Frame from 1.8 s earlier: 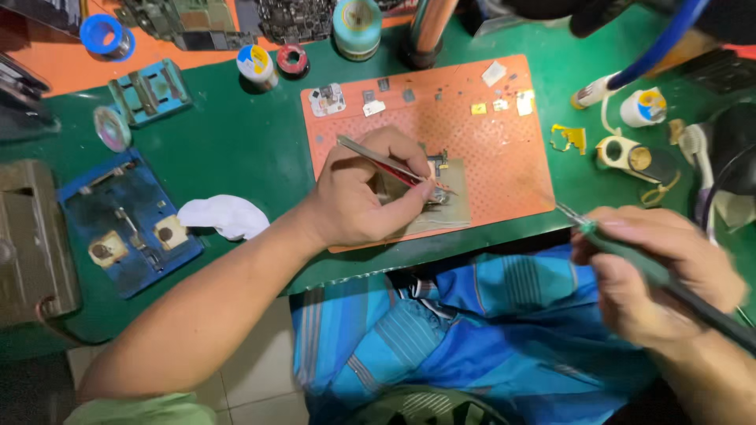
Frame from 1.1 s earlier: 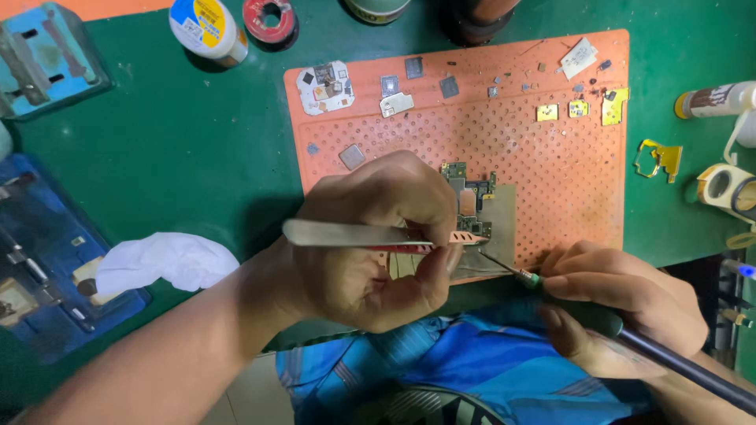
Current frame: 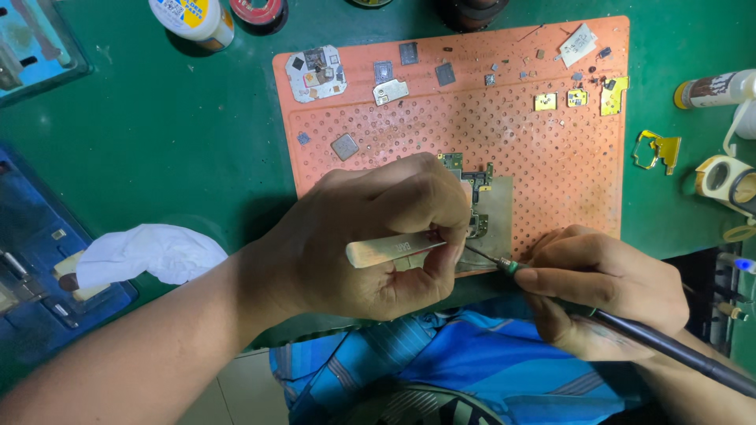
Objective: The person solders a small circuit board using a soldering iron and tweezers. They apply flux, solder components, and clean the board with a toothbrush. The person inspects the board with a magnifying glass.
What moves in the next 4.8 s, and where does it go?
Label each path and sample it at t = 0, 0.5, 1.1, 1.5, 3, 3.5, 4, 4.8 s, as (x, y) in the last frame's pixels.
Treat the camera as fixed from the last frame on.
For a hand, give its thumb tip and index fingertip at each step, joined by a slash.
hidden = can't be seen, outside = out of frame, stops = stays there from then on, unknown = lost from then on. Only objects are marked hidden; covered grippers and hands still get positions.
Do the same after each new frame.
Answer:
metal tweezers: (404, 247) (404, 249) (405, 249) (405, 250) (389, 239) (390, 240) (376, 218) (374, 295)
green-handled soldering iron: (597, 314) (594, 314) (591, 314) (591, 314) (592, 311) (592, 309) (654, 278) outside
left hand: (449, 239)/(451, 243) (445, 241)/(451, 243) (446, 237)/(452, 239) (444, 239)/(454, 242) (450, 238)/(447, 236) (452, 236)/(444, 233) (470, 231)/(465, 213) (462, 295)/(449, 291)
right hand: (527, 287)/(525, 280) (524, 283)/(519, 276) (520, 280)/(517, 275) (522, 280)/(521, 274) (519, 283)/(518, 273) (527, 284)/(521, 273) (608, 257)/(590, 238) outside

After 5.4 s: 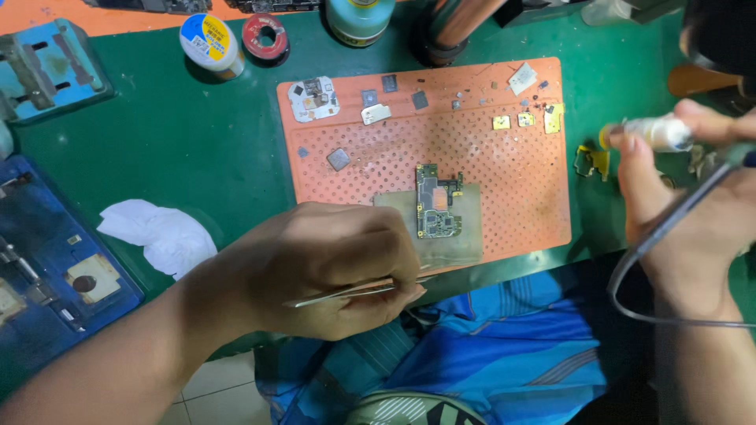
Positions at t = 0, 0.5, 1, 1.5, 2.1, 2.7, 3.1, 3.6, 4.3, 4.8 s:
metal tweezers: (354, 293) (360, 292) (357, 300) (349, 302) (348, 300) (345, 301) (353, 280) (361, 280) (359, 282) (352, 274)
green-handled soldering iron: (730, 163) (568, 264) (571, 273) (567, 278) (575, 288) (593, 271) (736, 270) (729, 221) (678, 173) (604, 278)
small flux bottle with needle tip: (650, 135) (512, 263) (500, 261) (500, 263) (506, 270) (529, 264) (629, 237) (676, 169) (644, 127) (631, 132)
left hand: (411, 283)/(395, 288) (411, 277)/(396, 277) (401, 262)/(405, 261) (397, 257)/(398, 264) (400, 257)/(397, 264) (400, 262)/(394, 266) (414, 281)/(399, 283) (418, 288)/(401, 287) (420, 291)/(401, 286) (410, 282)/(400, 283)
right hand: (635, 132)/(702, 120) (504, 284)/(552, 255) (499, 280)/(564, 274) (504, 280)/(557, 281) (514, 290)/(506, 259) (516, 278)/(598, 274) (619, 265)/(734, 254) (677, 180)/outside (631, 139)/(699, 144) (547, 271)/(589, 261)

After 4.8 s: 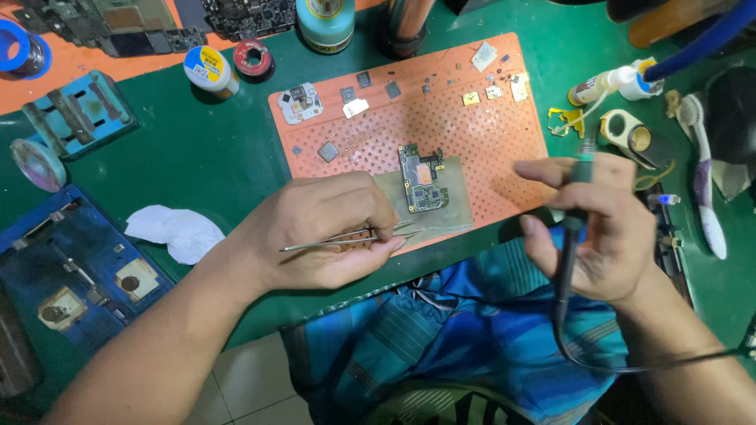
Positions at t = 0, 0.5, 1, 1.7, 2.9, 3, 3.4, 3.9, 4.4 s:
metal tweezers: (343, 240) (347, 242) (357, 248) (356, 247) (334, 230) (337, 231) stops
green-handled soldering iron: (575, 218) (492, 175) (502, 177) (521, 182) (511, 209) (511, 209) (510, 209) (512, 209) (480, 259)
small phone circuit board: (422, 178) (438, 176) (450, 182) (456, 187) (445, 215) (445, 215) (445, 215) (442, 211) (442, 207)
left hand: (394, 241)/(383, 241) (396, 234)/(389, 223) (401, 224)/(389, 217) (404, 222)/(390, 212) (386, 216)/(372, 205) (388, 216)/(371, 205) (389, 216)/(371, 205) (390, 216)/(373, 205) (391, 221)/(375, 208)
right hand: (526, 222)/(558, 205) (445, 213)/(466, 175) (471, 206)/(482, 191) (479, 209)/(490, 204) (468, 228)/(472, 219) (468, 229)/(472, 217) (469, 228)/(472, 216) (473, 228)/(474, 212) (460, 253)/(455, 266)

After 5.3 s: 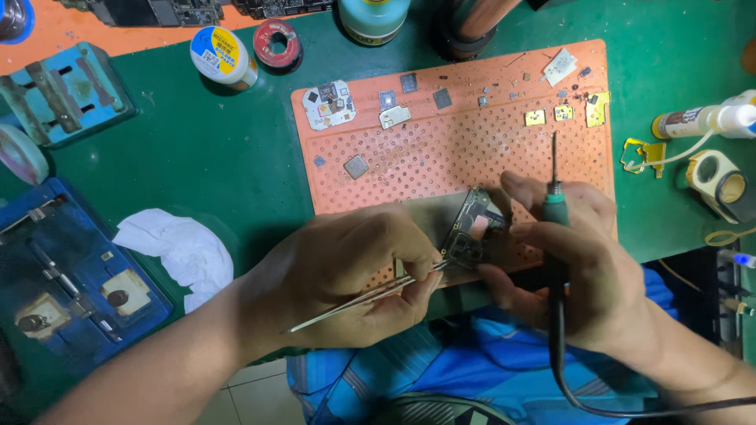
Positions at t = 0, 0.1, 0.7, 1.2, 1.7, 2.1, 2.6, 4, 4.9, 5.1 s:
metal tweezers: (366, 297) (372, 298) (388, 298) (388, 292) (385, 289) (385, 291) (385, 292) (389, 293) stops
green-handled soldering iron: (556, 242) (619, 269) (614, 340) (595, 336) (583, 332) (580, 331) (585, 330) stops
left hand: (435, 277)/(413, 282) (438, 275)/(418, 277) (440, 283)/(430, 269) (443, 277)/(431, 260) (443, 272)/(430, 257) (442, 273)/(430, 256) (444, 273)/(432, 259) stops
right hand: (490, 273)/(524, 229) (554, 276)/(581, 245) (563, 323)/(547, 292) (538, 327)/(532, 298) (527, 312)/(516, 291) (523, 307)/(510, 291) (528, 300)/(518, 289) (532, 313)/(514, 287) stops

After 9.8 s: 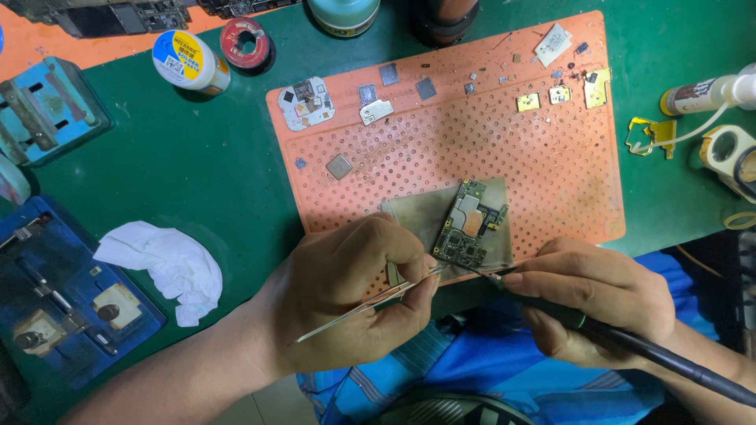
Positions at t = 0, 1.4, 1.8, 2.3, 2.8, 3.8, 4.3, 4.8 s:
metal tweezers: (369, 305) (368, 306) (368, 304) (365, 306) (362, 303) (330, 298) (332, 295) (335, 291)
green-handled soldering iron: (584, 321) (584, 320) (586, 321) (586, 322) (593, 316) (632, 318) (557, 255) (552, 255)
left hand: (427, 281)/(407, 272) (428, 282)/(407, 273) (427, 279)/(407, 270) (424, 279)/(407, 273) (423, 282)/(406, 272) (427, 282)/(390, 246) (427, 288)/(392, 235) (410, 286)/(393, 235)
right hand: (524, 305)/(511, 281) (527, 310)/(513, 281) (529, 310)/(514, 284) (530, 309)/(515, 283) (533, 307)/(518, 278) (582, 313)/(546, 270) (477, 273)/(514, 226) (482, 265)/(518, 237)

